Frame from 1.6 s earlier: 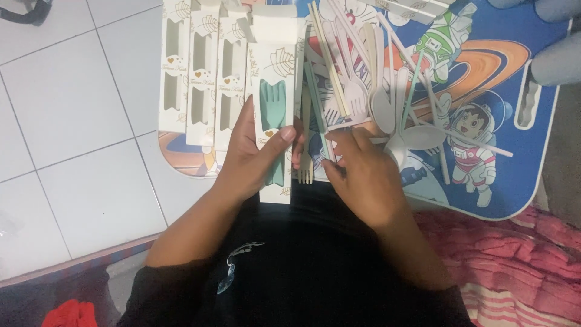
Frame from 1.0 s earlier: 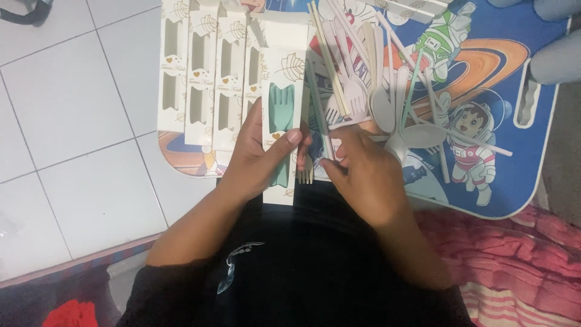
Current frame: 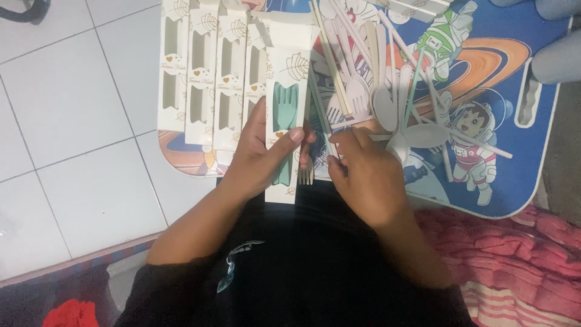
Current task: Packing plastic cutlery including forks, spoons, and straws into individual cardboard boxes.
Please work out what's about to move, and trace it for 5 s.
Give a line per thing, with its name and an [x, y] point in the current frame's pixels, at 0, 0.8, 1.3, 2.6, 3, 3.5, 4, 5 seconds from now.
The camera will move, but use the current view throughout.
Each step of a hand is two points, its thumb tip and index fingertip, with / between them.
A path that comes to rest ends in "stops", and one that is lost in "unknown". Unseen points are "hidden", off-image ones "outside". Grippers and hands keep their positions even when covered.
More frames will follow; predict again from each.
white windowed cardboard box with green cutlery: [286, 112] [286, 112] [287, 113] [302, 128] [323, 139] [315, 135] [321, 135] [343, 151]
mint green plastic chopstick: [320, 111] [320, 111] [321, 114] [350, 108] [382, 90] [482, 93] [429, 117] [491, 120]
beige plastic fork: [306, 145] [313, 116] [312, 102] stops
left hand: [299, 133]/[301, 97] [300, 132]/[303, 100] [300, 132]/[302, 98] [310, 141]/[316, 111] [330, 158]/[332, 121] [326, 155]/[329, 120] [338, 158]/[328, 122] [351, 172]/[350, 140]
right hand: [333, 159]/[333, 141] [316, 165]/[319, 150] [326, 159]/[326, 145] [375, 145]/[366, 135] [408, 143]/[421, 124] [418, 128]/[437, 99] [366, 148]/[350, 142] outside/[572, 112]

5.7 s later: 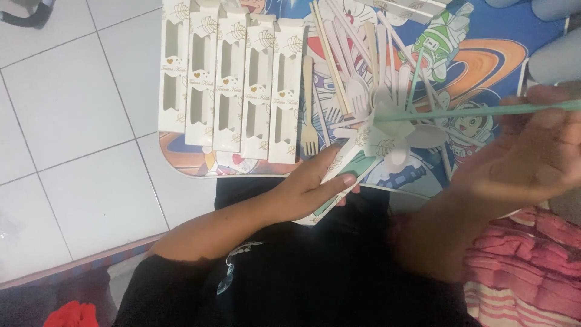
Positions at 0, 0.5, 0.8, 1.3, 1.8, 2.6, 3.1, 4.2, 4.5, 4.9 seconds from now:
mint green plastic chopstick: [481, 112] [482, 104] [455, 91] [411, 104] [391, 111] hidden hidden hidden hidden hidden
right hand: [566, 141]/[536, 115] [509, 100]/[579, 75] [465, 72]/[543, 41] [430, 88]/[449, 66] [389, 113]/[404, 101] [409, 108]/[405, 109] [388, 122]/[385, 114] [362, 151]/[374, 123] [360, 153]/[377, 129] [357, 148]/[373, 126]

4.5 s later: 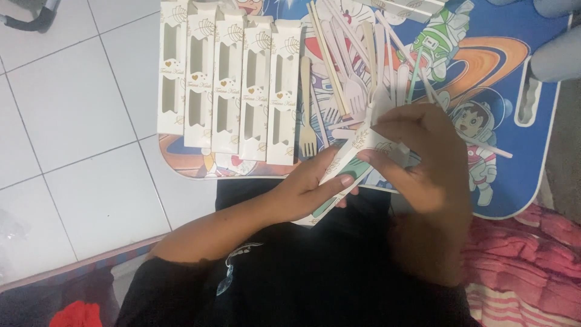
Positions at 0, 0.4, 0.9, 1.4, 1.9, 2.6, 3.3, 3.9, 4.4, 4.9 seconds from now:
white windowed cardboard box with green cutlery: [347, 167] [342, 167] [320, 150] [327, 154] [329, 155] [331, 158] [329, 164] [334, 165] [334, 164] [341, 163]
mint green plastic chopstick: [414, 78] [414, 78] [414, 78] [414, 78] [414, 78] [413, 81] [476, 86] [438, 122] [529, 137] [504, 128]
left hand: [350, 179]/[360, 161] [350, 180]/[358, 155] [333, 156]/[335, 127] [338, 161]/[342, 132] [338, 164]/[344, 136] [341, 168]/[345, 140] [339, 175]/[344, 142] [341, 178]/[346, 145] [342, 179]/[345, 146] [342, 171]/[350, 148]
right hand: [360, 154]/[377, 129] [357, 148]/[373, 126] [486, 110]/[486, 97] [426, 121]/[423, 110] [407, 118]/[409, 111] [406, 113]/[418, 105] [458, 97]/[468, 93] [444, 129]/[428, 118] [526, 153]/[519, 125] [548, 125]/[544, 111]

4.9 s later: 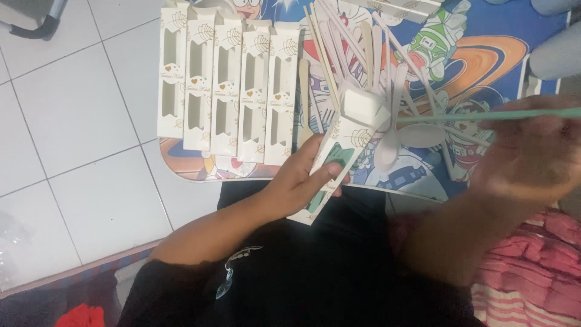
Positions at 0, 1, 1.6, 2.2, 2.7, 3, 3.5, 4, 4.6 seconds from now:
white windowed cardboard box with green cutlery: [338, 161] [352, 171] [353, 176] [344, 165] [344, 180] [347, 177] [348, 182] [340, 181] [343, 163]
mint green plastic chopstick: [490, 115] [480, 139] [481, 153] [480, 159] [469, 175] [468, 145] [443, 158] [364, 177] [360, 160]
left hand: [338, 168]/[347, 146] [346, 194]/[357, 156] [345, 201]/[359, 166] [338, 186]/[347, 148] [351, 208]/[355, 167] [349, 198]/[356, 162] [352, 201]/[358, 165] [351, 203]/[353, 166] [354, 191]/[358, 151]
right hand: [545, 118]/[541, 105] [520, 119]/[507, 134] [537, 151]/[522, 149] [580, 231]/[547, 162] [557, 186]/[496, 168] [505, 123]/[487, 149] [440, 158]/[533, 139] [396, 166]/[394, 176] [392, 139]/[381, 158]

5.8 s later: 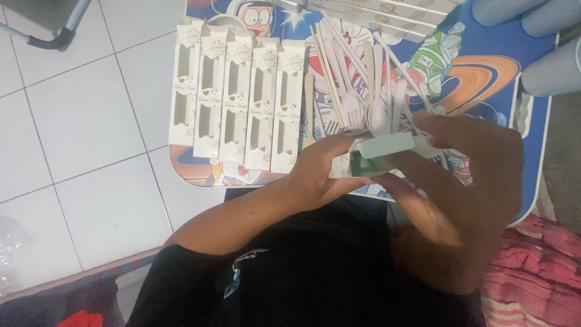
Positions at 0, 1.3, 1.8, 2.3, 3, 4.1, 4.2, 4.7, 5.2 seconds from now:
white windowed cardboard box with green cutlery: [361, 161] [375, 131] [309, 95] [304, 102] [286, 106] [310, 107] [313, 108] [320, 116] [342, 137]
left hand: [369, 183]/[370, 139] [363, 166]/[358, 112] [314, 86]/[306, 61] [290, 75]/[293, 64] [271, 85]/[277, 68] [285, 105]/[298, 79] [298, 112]/[297, 80] [279, 103]/[280, 61] [332, 149]/[310, 125]
right hand: [366, 157]/[390, 147] [364, 161]/[380, 124] [375, 148]/[384, 103] [356, 169]/[360, 133] [335, 180]/[341, 146] [340, 175]/[355, 127] [323, 181]/[344, 115] [324, 174]/[352, 114] [365, 153]/[376, 114]

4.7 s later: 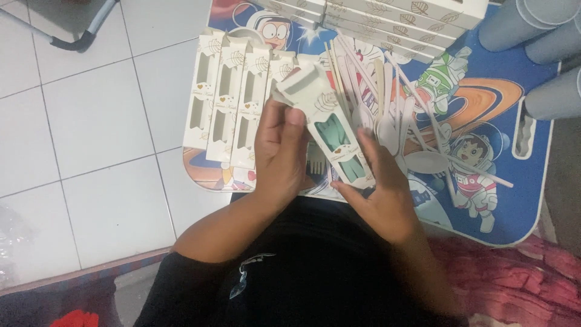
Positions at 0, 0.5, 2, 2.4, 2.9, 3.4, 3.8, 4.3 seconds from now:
white windowed cardboard box with green cutlery: [332, 130] [355, 150] [370, 150] [367, 151] [370, 154] [369, 152] [372, 157] [366, 159]
left hand: [297, 116]/[299, 77] [344, 161]/[325, 138] [363, 167]/[353, 134] [361, 168]/[353, 135] [354, 166]/[360, 147] [355, 165]/[364, 149] [352, 168]/[363, 156] [356, 173]/[332, 136]
right hand: [332, 184]/[362, 129] [376, 166]/[388, 131] [389, 152]/[405, 145] [387, 150]/[393, 146] [384, 156]/[387, 151] [391, 157]/[382, 150] [372, 163]/[382, 152] [345, 191]/[356, 148]

